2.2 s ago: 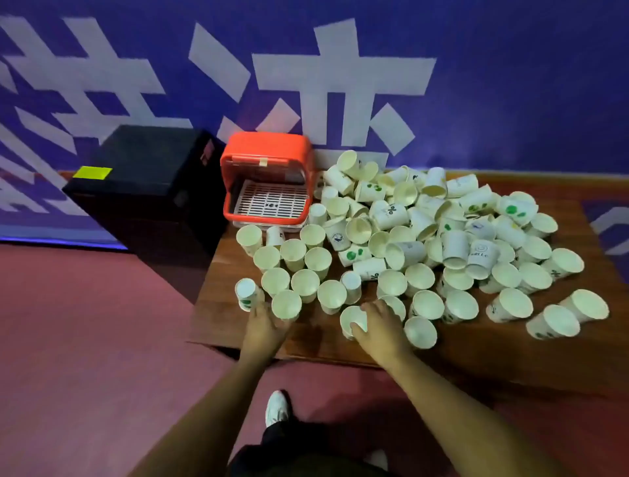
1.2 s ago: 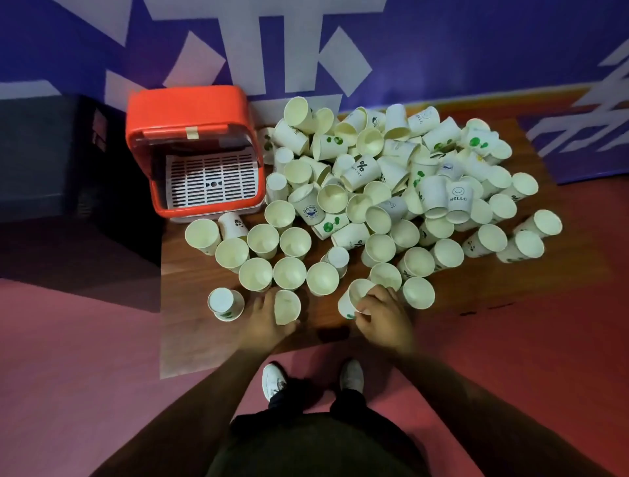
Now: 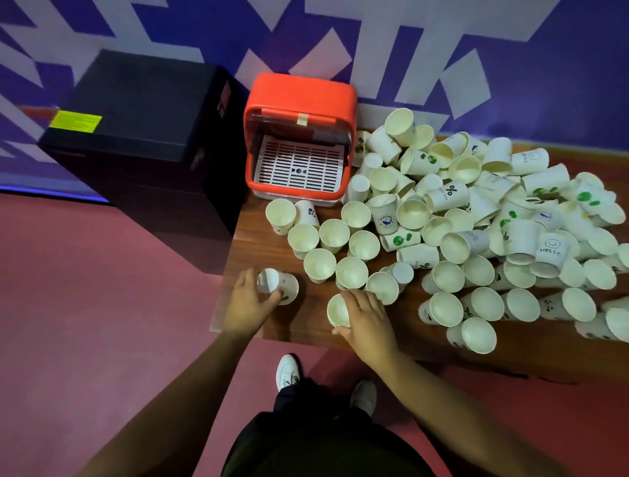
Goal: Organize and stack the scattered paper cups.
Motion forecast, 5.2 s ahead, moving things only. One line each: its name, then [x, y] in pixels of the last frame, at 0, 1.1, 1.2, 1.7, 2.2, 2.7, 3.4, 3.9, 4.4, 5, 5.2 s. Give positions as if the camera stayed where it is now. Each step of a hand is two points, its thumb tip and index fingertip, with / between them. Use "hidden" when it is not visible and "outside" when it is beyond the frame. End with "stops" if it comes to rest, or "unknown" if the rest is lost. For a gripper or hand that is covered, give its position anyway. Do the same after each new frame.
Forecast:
white paper cup stack: [340, 312] [347, 325] [346, 322] [349, 323] [352, 319] [352, 319] [352, 320] [359, 319] [356, 302] [362, 298] [362, 298]
white printed paper cup: [276, 284] [348, 312] [346, 313] [349, 321] [352, 319] [352, 319] hidden hidden hidden hidden hidden
white printed paper cup: [319, 265] [319, 265] [319, 265] [319, 265] [321, 264] [315, 263] [310, 270] [351, 300] [356, 301] [362, 298] [362, 298]
white paper cup: [381, 288] [381, 288] [381, 288] [381, 288] [382, 289] [393, 287] [353, 314] hidden hidden hidden hidden
white paper cup with green print: [399, 274] [399, 274] [399, 274] [399, 274] [399, 274] [399, 274] [399, 274] [399, 274] [393, 276] [385, 248] [365, 247]
left hand: [278, 291]/[263, 277] [345, 322]/[349, 291] [347, 327]/[350, 292] [341, 337]/[344, 302] [316, 289]/[313, 266] [308, 283]/[307, 277] [312, 280]/[300, 270] [358, 321]/[349, 279] [348, 327]/[354, 283] [369, 263]/[350, 230] [363, 255]/[350, 222]
right hand: [330, 334]/[342, 289] [342, 331]/[355, 286] [340, 332]/[351, 286] [348, 346]/[355, 306] [388, 316]/[391, 310] [396, 303]/[401, 302] [348, 337]/[361, 286] [381, 321]/[388, 297] [392, 282]/[407, 266] [408, 245]/[411, 240] [390, 243]/[383, 241]

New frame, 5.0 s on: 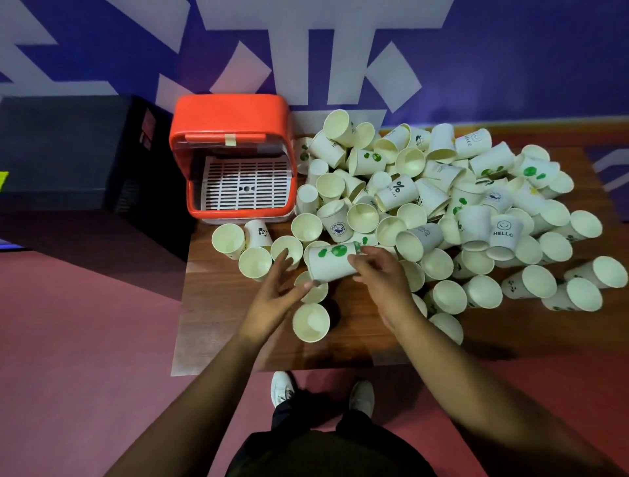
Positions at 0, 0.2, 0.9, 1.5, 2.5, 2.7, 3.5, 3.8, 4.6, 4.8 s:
white paper cup stack: [312, 323] [312, 323] [311, 326] [310, 326] [309, 324] [308, 324] [308, 324] [308, 324] [305, 323] [302, 330]
white paper cup: [312, 288] [312, 288] [327, 291] [318, 300] [309, 324] [308, 324] [308, 324] [308, 324] hidden hidden
white paper cup with green print: [333, 262] [311, 265] [310, 323] hidden hidden hidden hidden hidden hidden hidden
white paper cup: [255, 264] [255, 264] [255, 264] [255, 264] [255, 264] [255, 264] [253, 268] [249, 276] [268, 290] [290, 300]
white paper cup: [316, 250] [316, 250] [316, 250] [316, 250] [316, 250] [316, 250] [320, 258] [313, 262] [305, 321] [302, 330]
left hand: [312, 285]/[292, 250] [303, 278]/[289, 243] [312, 347]/[319, 303] [313, 323]/[310, 278] [297, 331]/[294, 289] [260, 293]/[251, 273] [253, 289]/[245, 286] [251, 287]/[247, 291] [268, 301]/[259, 265] [290, 318]/[288, 277]
right hand: [351, 258]/[355, 250] [332, 260]/[325, 258] [340, 281]/[346, 289] [332, 289]/[333, 288] [327, 320]/[334, 292] [333, 288]/[343, 268] [332, 273]/[334, 269] [321, 273]/[329, 274] [296, 340]/[311, 290] [309, 315]/[315, 283]

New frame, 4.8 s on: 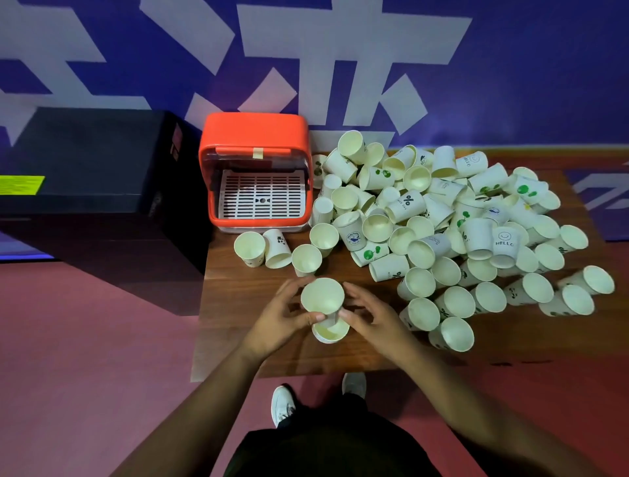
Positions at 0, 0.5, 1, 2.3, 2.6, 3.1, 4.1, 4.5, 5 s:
white paper cup stack: [330, 329] [334, 330] [326, 309] [322, 304] [322, 304] [324, 306] [327, 299] stops
white paper cup: [323, 299] [334, 308] [327, 306] [322, 304] [322, 304] hidden hidden hidden hidden
white paper cup: [307, 260] [307, 260] [307, 260] [327, 241] [331, 272] [324, 305] hidden hidden hidden
white paper cup with panda print: [250, 248] [250, 248] [250, 248] [250, 242] [270, 239] [292, 269] [326, 298] stops
white paper cup with panda print: [277, 248] [277, 248] [277, 248] [277, 248] [277, 248] [277, 248] [277, 248] [254, 247] [259, 248]
left hand: [324, 315]/[318, 278] [332, 325]/[329, 290] [325, 325]/[324, 287] [266, 249]/[243, 228] [275, 242]/[259, 223] [296, 277]/[278, 245] [335, 307]/[319, 273] [259, 247]/[224, 254] [264, 264]/[247, 250]
right hand: [340, 314]/[342, 284] [343, 323]/[347, 288] [336, 323]/[337, 288] [325, 254]/[333, 251] [328, 287]/[331, 237] [314, 330]/[324, 282] [344, 288]/[336, 272] [344, 248]/[340, 241] [329, 254]/[327, 248]

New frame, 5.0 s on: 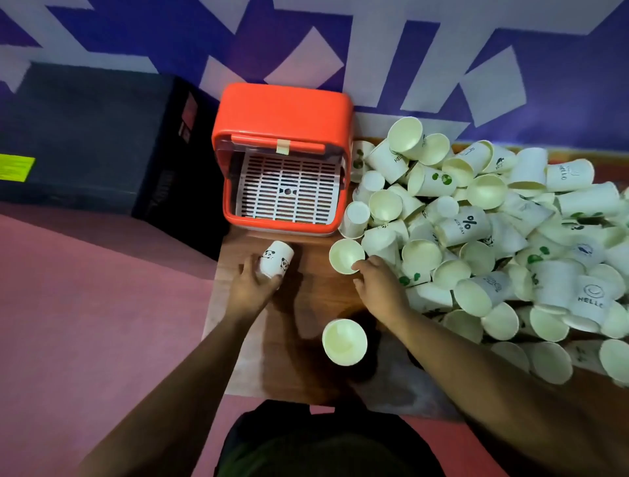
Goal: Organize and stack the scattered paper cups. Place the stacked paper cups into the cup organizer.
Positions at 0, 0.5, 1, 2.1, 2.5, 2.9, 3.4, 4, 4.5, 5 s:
white paper cup stack: [345, 341] [345, 341] [345, 337] [345, 318] [354, 306] [359, 300] [355, 303] [351, 297] [264, 220] [259, 184]
white paper cup with panda print: [275, 260] [324, 309] [356, 357] hidden hidden hidden hidden hidden hidden hidden
white printed paper cup: [347, 256] [358, 259] [392, 286] [345, 315] [353, 304] [358, 298] hidden hidden hidden hidden
white paper cup with percent sign: [421, 258] [421, 258] [421, 258] [421, 258] [419, 254] [417, 251] [372, 288] [349, 289] hidden hidden
left hand: [278, 279]/[262, 258] [318, 311]/[304, 282] [359, 367]/[357, 315] [339, 341]/[336, 298] [351, 327]/[347, 287] [358, 319]/[350, 278] [358, 326]/[349, 277] [353, 323]/[344, 283] [267, 248]/[258, 214] [255, 209]/[248, 176]
right hand: [357, 278]/[356, 268] [370, 276]/[373, 273] [404, 299]/[411, 305] [344, 347]/[348, 291] [431, 272]/[440, 255] [440, 248]/[438, 246] [396, 273]/[390, 267] [373, 275]/[360, 272] [279, 238]/[281, 202] [263, 207]/[272, 182]

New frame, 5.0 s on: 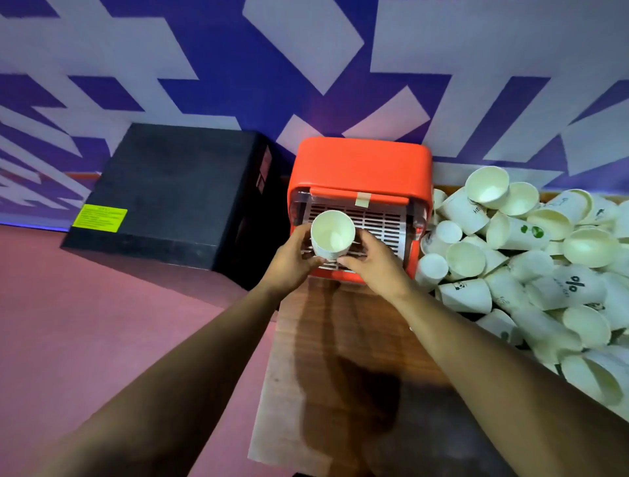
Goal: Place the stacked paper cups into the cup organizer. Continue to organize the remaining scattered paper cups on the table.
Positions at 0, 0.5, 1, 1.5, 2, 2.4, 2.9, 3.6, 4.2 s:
white paper cup stack: [332, 236] [331, 216] [326, 210] stops
white paper cup with black print: [430, 271] [430, 271] [430, 271] [430, 271] [437, 272] [437, 278] [429, 325] [381, 378] [423, 371]
white paper cup with panda print: [465, 296] [465, 296] [465, 296] [462, 296] [459, 296] [472, 301] [502, 320] [383, 362] [423, 370]
white paper cup with blue logo: [440, 325] [440, 325] [440, 325] [440, 325] [440, 325] [440, 325] [440, 325] [420, 390] [477, 371]
left hand: [327, 261]/[321, 227] [327, 231]/[321, 212] [318, 212]/[315, 211] [378, 271]/[379, 263] [426, 277]/[437, 251] [446, 295]/[442, 258] [430, 354]/[414, 321] [392, 412]/[373, 370] [423, 401]/[417, 357]
right hand: [337, 260]/[345, 234] [337, 234]/[344, 222] [329, 216]/[339, 221] [430, 277]/[432, 263] [467, 297]/[484, 285] [502, 299]/[499, 284] [534, 331]/[537, 324] [432, 414]/[430, 368] [479, 384]/[499, 372]

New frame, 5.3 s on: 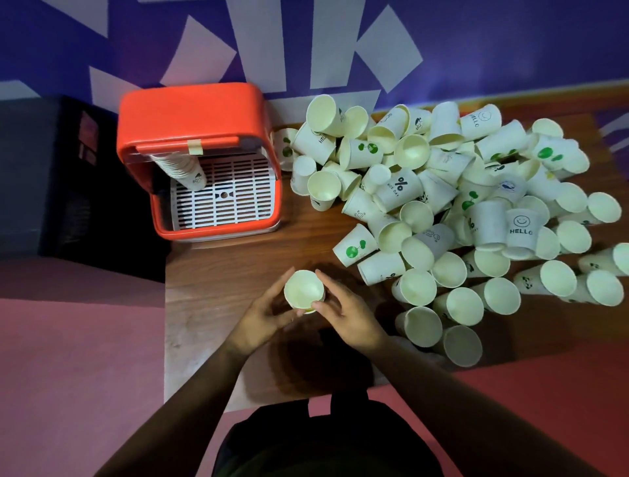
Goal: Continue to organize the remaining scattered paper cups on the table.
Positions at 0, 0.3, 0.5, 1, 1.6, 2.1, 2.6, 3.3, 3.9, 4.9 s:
white paper cup with black print: [305, 297] [309, 299] [313, 298] [331, 306] [331, 306] [331, 306] [320, 307] [316, 316] [324, 315] hidden
white paper cup with blue logo: [305, 289] [309, 298] [313, 298] [315, 300] [315, 300] hidden hidden hidden hidden hidden
white paper cup: [420, 326] [420, 326] [420, 326] [420, 326] [421, 334] [335, 303] [320, 302] hidden hidden hidden
white paper cup with green print: [460, 345] [460, 345] [460, 345] [460, 345] [468, 351] [430, 323] [379, 296] [316, 314] [324, 315] hidden
white paper cup: [416, 287] [416, 287] [416, 287] [416, 287] [416, 287] [416, 287] [416, 287] [416, 287] [416, 287] [377, 305]
white paper cup with percent sign: [461, 306] [461, 306] [461, 306] [461, 306] [461, 306] [461, 306] [461, 306] [461, 306] [459, 305] [425, 291]
left hand: [302, 316]/[295, 273] [306, 318]/[301, 280] [309, 304]/[302, 272] [423, 349]/[415, 302] [435, 357]/[414, 318] [354, 324]/[328, 286] [328, 329]/[317, 284] [302, 327]/[311, 295] [394, 308]/[393, 289] [378, 308]/[370, 315]
right hand: [313, 303]/[318, 272] [320, 300]/[318, 274] [341, 296]/[343, 274] [454, 353]/[488, 333] [460, 368]/[470, 342] [420, 335]/[438, 292] [368, 304]/[392, 264] [313, 331]/[322, 283] [458, 339]/[467, 324] [443, 310]/[453, 308]

